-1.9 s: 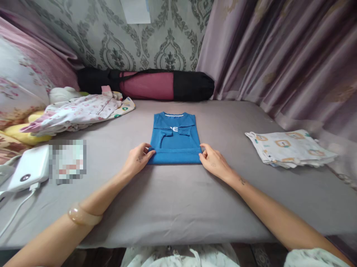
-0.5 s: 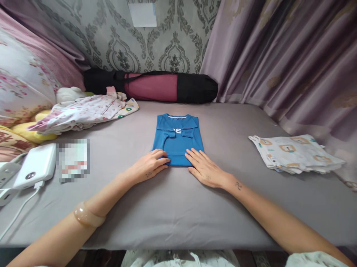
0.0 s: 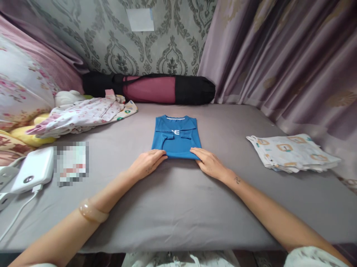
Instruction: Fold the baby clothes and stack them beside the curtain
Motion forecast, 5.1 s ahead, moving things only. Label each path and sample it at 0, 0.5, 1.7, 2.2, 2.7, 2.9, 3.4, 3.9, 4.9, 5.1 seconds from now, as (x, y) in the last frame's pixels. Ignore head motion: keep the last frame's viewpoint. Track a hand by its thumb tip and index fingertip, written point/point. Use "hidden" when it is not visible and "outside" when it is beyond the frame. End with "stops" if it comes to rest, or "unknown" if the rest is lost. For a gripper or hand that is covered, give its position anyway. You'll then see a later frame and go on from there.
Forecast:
blue baby shirt: (176, 139) (177, 141) (176, 151) (176, 143) stops
left hand: (166, 159)/(167, 156) (151, 160)/(162, 154) (156, 149)/(153, 151) (155, 131)/(157, 133) (157, 130)/(156, 132) (157, 130)/(155, 132) (157, 130)/(155, 132) (156, 128)/(152, 131) (174, 137)/(164, 129) (170, 136)/(159, 129)
right hand: (199, 160)/(188, 151) (202, 161)/(189, 151) (199, 149)/(199, 152) (197, 133)/(196, 135) (196, 131)/(198, 133) (196, 131)/(199, 134) (197, 130)/(199, 133) (198, 129)/(201, 133) (179, 137)/(186, 129) (183, 135)/(191, 129)

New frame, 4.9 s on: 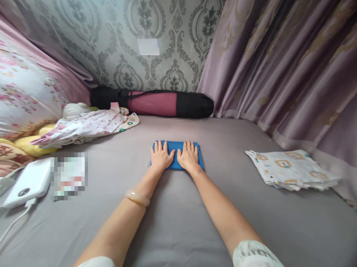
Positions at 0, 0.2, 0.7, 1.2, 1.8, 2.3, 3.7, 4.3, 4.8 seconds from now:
left hand: (174, 150)/(165, 142) (170, 148)/(160, 142) (170, 145)/(165, 137) (172, 149)/(168, 142) (169, 144)/(170, 140) (149, 136)/(154, 137) (150, 137)/(154, 137) (166, 150)/(168, 144) (168, 151)/(168, 144)
right hand: (179, 150)/(186, 142) (183, 148)/(191, 142) (185, 146)/(190, 139) (185, 148)/(189, 142) (177, 149)/(179, 142) (167, 151)/(171, 144) (153, 147)/(157, 140) (169, 148)/(172, 142) (180, 150)/(184, 143)

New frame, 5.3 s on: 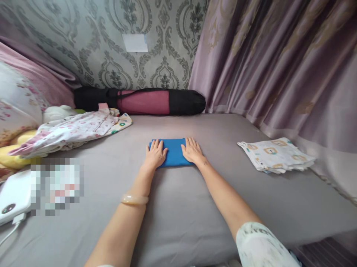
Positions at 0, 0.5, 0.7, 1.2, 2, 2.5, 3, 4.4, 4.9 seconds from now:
blue baby shirt: (175, 152) (174, 153) (173, 153) (174, 153) (179, 151) (178, 132) (176, 147) stops
left hand: (166, 149)/(163, 142) (159, 140)/(159, 140) (160, 142)/(159, 141) (163, 141)/(160, 140) (167, 138)/(162, 135) (158, 122)/(159, 118) (151, 158)/(160, 157) (175, 143)/(173, 136) (176, 145)/(174, 138)
right hand: (183, 145)/(187, 139) (186, 142)/(185, 140) (186, 142)/(185, 141) (186, 143)/(186, 137) (202, 142)/(197, 142) (201, 126)/(198, 123) (200, 152)/(189, 153) (177, 144)/(176, 136) (178, 146)/(176, 139)

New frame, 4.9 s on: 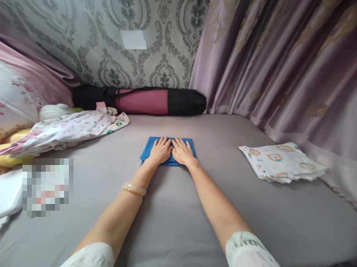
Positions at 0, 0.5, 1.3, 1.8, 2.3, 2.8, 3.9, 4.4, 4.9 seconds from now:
left hand: (172, 147)/(171, 140) (165, 145)/(159, 138) (147, 136)/(148, 134) (140, 136)/(143, 132) (138, 137)/(140, 132) (138, 137)/(140, 132) (155, 141)/(158, 134) (168, 145)/(166, 138) (171, 148)/(166, 139)
right hand: (174, 148)/(173, 140) (180, 145)/(185, 139) (170, 145)/(174, 137) (164, 143)/(168, 136) (159, 144)/(164, 137) (150, 145)/(156, 137) (164, 147)/(167, 139) (175, 145)/(178, 137) (177, 146)/(179, 139)

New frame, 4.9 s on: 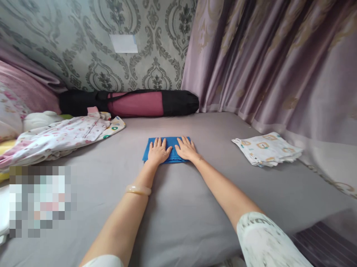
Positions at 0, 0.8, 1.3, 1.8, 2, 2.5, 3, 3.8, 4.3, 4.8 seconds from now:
blue baby shirt: (170, 151) (170, 150) (170, 151) (191, 147) (214, 147) (272, 146) (279, 142) (272, 147) (270, 148) (268, 148)
left hand: (171, 147)/(165, 139) (152, 149)/(147, 149) (153, 145)/(147, 146) unknown
right hand: (177, 145)/(178, 138) (188, 146)/(190, 148) (188, 146)/(188, 146) (207, 142)/(209, 145) (229, 141)/(229, 142) (280, 135)/(280, 140) (295, 130)/(290, 137) (285, 141)/(283, 142) stops

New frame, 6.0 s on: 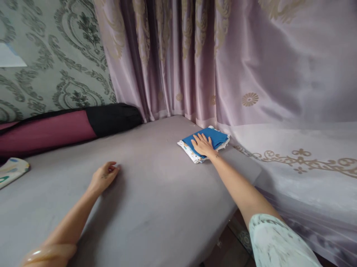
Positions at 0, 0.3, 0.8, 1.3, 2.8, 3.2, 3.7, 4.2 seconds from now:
left hand: (119, 167)/(118, 165) (92, 177)/(89, 177) (87, 178)/(81, 176) (85, 176)/(78, 172) outside outside outside (20, 118)/(21, 120)
right hand: (192, 140)/(194, 135) (191, 139)/(192, 134) (185, 145)/(184, 139) (174, 143)/(175, 137) (96, 193)/(99, 181) (96, 193)/(98, 182) (95, 194)/(97, 182) (95, 186)/(88, 179)

